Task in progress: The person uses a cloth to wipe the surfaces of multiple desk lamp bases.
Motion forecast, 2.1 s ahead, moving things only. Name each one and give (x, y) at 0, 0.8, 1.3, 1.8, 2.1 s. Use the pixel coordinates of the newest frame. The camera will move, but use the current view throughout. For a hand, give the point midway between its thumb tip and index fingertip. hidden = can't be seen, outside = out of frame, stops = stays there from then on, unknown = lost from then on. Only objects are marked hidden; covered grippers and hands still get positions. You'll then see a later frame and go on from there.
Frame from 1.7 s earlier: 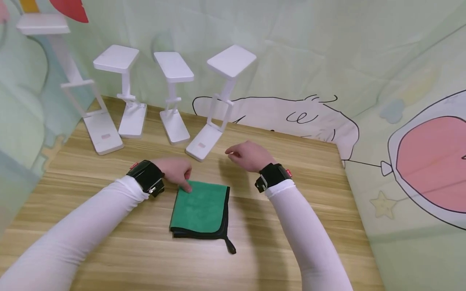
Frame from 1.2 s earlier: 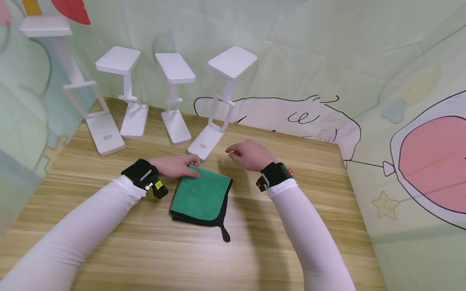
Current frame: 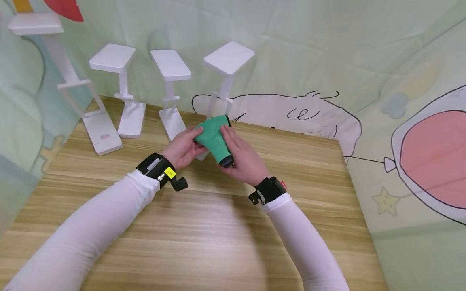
green cloth with black trim: (216, 138) (221, 145) (241, 141) (252, 139) (249, 138)
left hand: (210, 127) (210, 127) (214, 99) (221, 95) (222, 93)
right hand: (224, 148) (234, 141) (257, 139) (268, 138) (265, 136)

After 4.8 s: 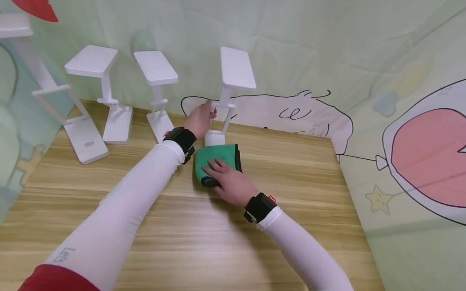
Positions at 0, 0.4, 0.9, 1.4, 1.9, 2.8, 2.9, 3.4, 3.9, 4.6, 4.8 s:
green cloth with black trim: (217, 162) (215, 149) (218, 144) (224, 163) (213, 160) (215, 141) (216, 141) (221, 155) (210, 162) (214, 140) (215, 142)
right hand: (214, 175) (210, 159) (221, 152) (226, 174) (211, 171) (212, 150) (213, 151) (218, 165) (210, 174) (211, 148) (212, 151)

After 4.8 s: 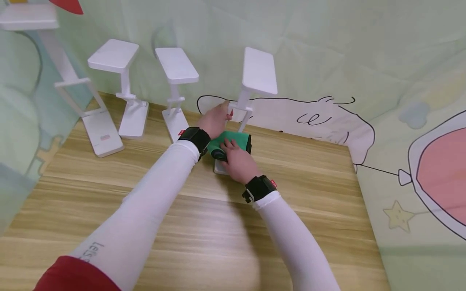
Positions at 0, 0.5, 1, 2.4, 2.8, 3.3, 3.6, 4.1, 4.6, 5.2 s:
green cloth with black trim: (229, 143) (234, 154) (229, 166) (228, 143) (233, 153) (223, 166) (220, 154) (226, 142) (234, 148) (228, 165)
right hand: (226, 152) (232, 164) (225, 178) (223, 153) (231, 162) (219, 179) (214, 167) (221, 151) (234, 158) (227, 176)

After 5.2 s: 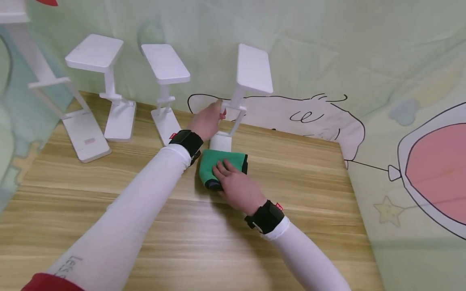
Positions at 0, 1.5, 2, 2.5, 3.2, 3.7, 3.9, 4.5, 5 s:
green cloth with black trim: (222, 166) (228, 146) (235, 156) (219, 163) (220, 146) (222, 147) (225, 149) (222, 170) (218, 148)
right hand: (222, 178) (228, 156) (233, 168) (216, 174) (215, 154) (220, 156) (222, 160) (217, 182) (212, 161)

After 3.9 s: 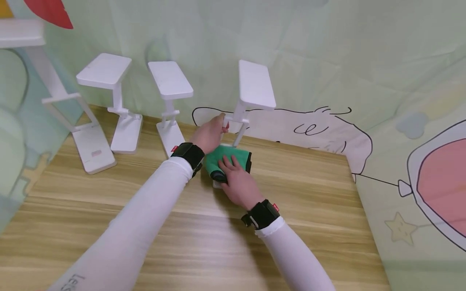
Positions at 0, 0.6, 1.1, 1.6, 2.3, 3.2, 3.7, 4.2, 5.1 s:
green cloth with black trim: (228, 160) (225, 181) (221, 159) (226, 158) (222, 181) (221, 157) (223, 156) (230, 165) (222, 180)
right hand: (225, 171) (220, 194) (215, 172) (224, 166) (219, 193) (215, 166) (218, 165) (227, 176) (219, 194)

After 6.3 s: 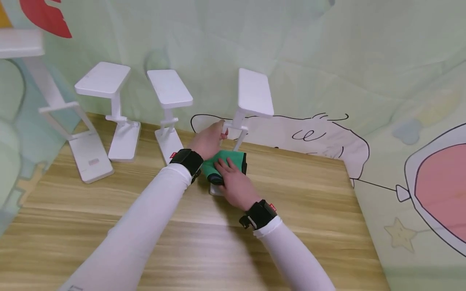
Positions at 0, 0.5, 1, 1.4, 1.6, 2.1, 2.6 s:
green cloth with black trim: (224, 163) (230, 178) (219, 189) (212, 184) (216, 174) (226, 163) (230, 184)
right hand: (222, 173) (227, 190) (219, 202) (211, 196) (212, 185) (226, 172) (231, 196)

